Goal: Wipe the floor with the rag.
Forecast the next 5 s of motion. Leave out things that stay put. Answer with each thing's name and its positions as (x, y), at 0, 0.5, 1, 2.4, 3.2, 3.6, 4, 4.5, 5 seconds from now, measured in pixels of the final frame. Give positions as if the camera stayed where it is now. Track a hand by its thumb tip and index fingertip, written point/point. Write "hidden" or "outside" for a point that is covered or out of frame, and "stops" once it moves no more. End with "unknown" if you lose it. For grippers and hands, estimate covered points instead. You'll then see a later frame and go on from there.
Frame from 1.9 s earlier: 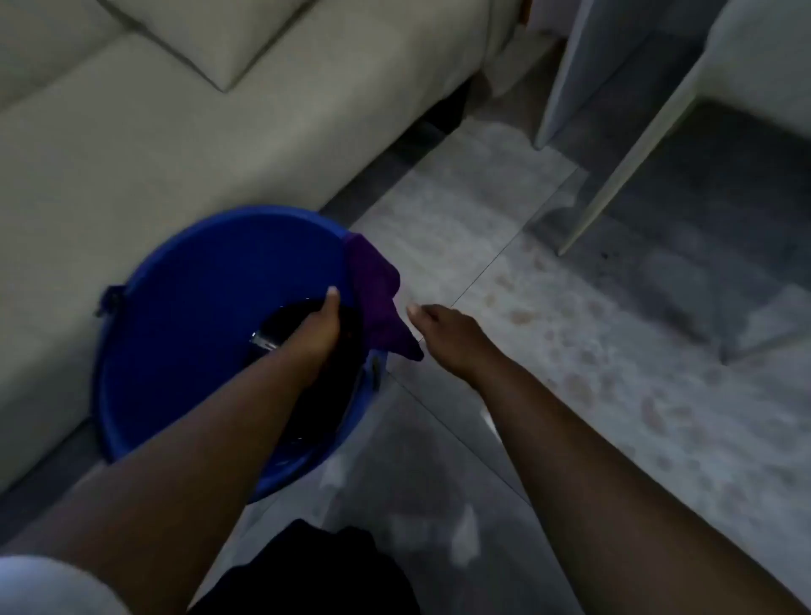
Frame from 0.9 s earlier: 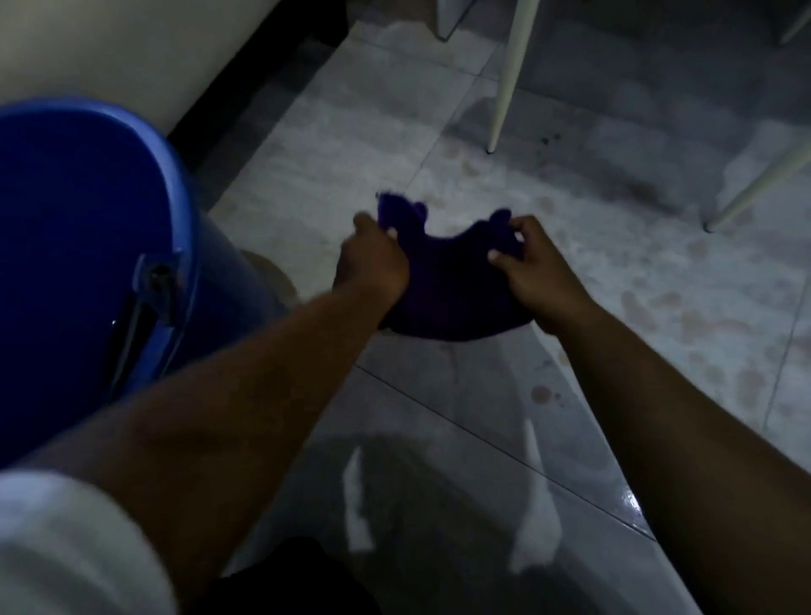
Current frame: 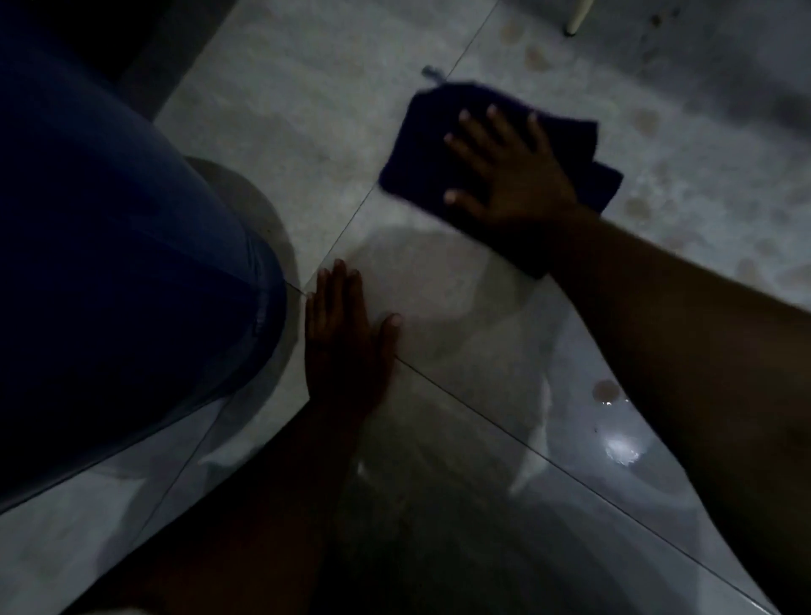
purple rag: (497, 171) (473, 235) (512, 36) (631, 271) (730, 33) (648, 238) outside outside outside
left hand: (392, 310)/(351, 268) (407, 246)/(364, 206) (436, 258)/(389, 219) (540, 239)/(519, 194) (550, 181)/(523, 132) (542, 175)/(523, 127) (564, 191)/(538, 143) (656, 349)/(658, 287) (762, 273)/(757, 215)
right hand: (452, 194)/(456, 140) (441, 278)/(425, 224) (459, 33)/outside (569, 293)/(583, 231) (673, 25)/outside (611, 288)/(593, 234) (774, 275)/(808, 220) outside outside

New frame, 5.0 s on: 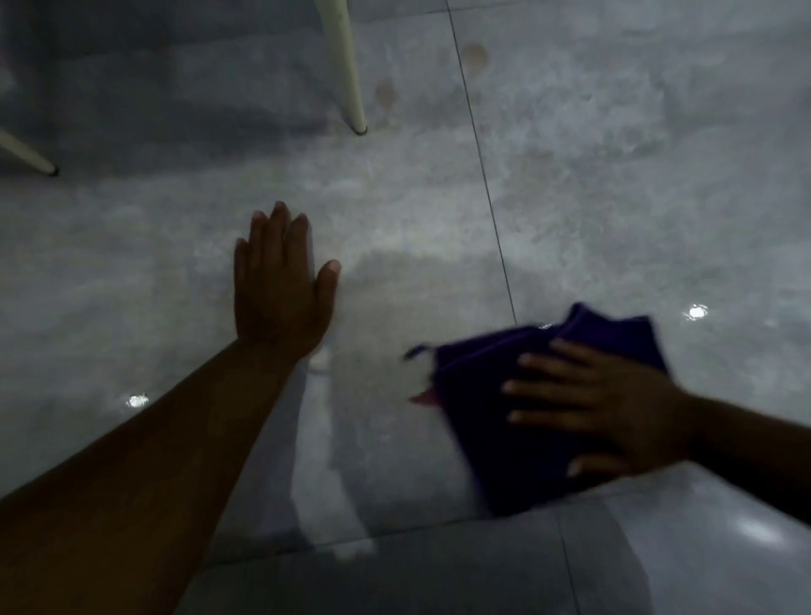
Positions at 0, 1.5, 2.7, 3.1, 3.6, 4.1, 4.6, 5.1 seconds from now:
purple rag: (547, 406) (516, 137) (633, 226) (539, 53) (592, 415) (374, 358) (253, 265) (269, 310)
left hand: (330, 260)/(298, 218) (337, 245)/(304, 204) (414, 245)/(380, 201) (415, 239)/(381, 196) (400, 236)/(386, 194) (228, 363)/(207, 320) (94, 438)/(72, 396) (23, 477)/outside
right hand: (550, 452)/(506, 398) (461, 147)/(482, 99) (597, 265)/(588, 203) (490, 64)/(508, 18) (611, 469)/(554, 417) (366, 421)/(331, 361) (203, 312)/(201, 239) (260, 360)/(223, 303)

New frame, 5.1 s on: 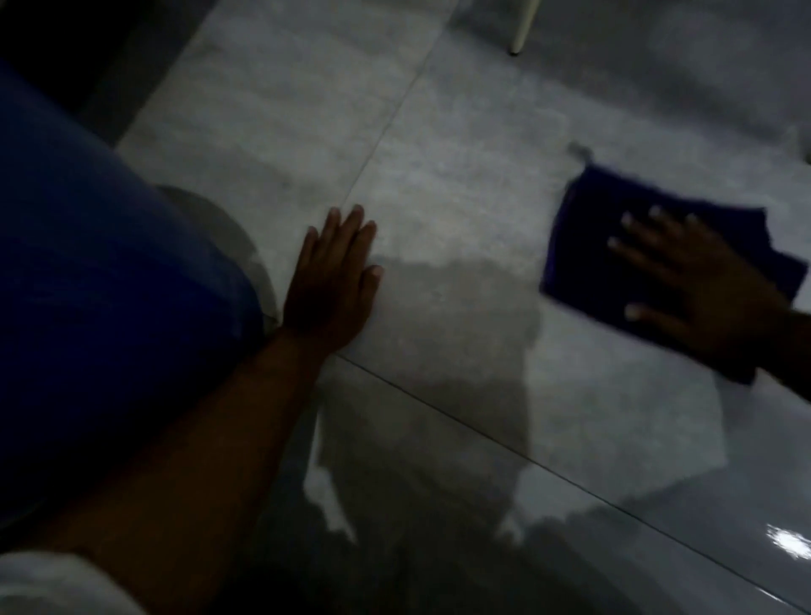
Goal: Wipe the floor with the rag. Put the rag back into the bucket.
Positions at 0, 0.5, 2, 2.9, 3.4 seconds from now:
purple rag: (672, 269) (380, 396) (757, 425) (616, 340) hidden
left hand: (374, 269)/(370, 227) (350, 214)/(334, 178) (475, 302)/(462, 256) (606, 310)/(553, 297) unknown
right hand: (621, 303)/(610, 237) (332, 439)/(309, 380) (717, 474)/(694, 394) (621, 359)/(696, 335) unknown

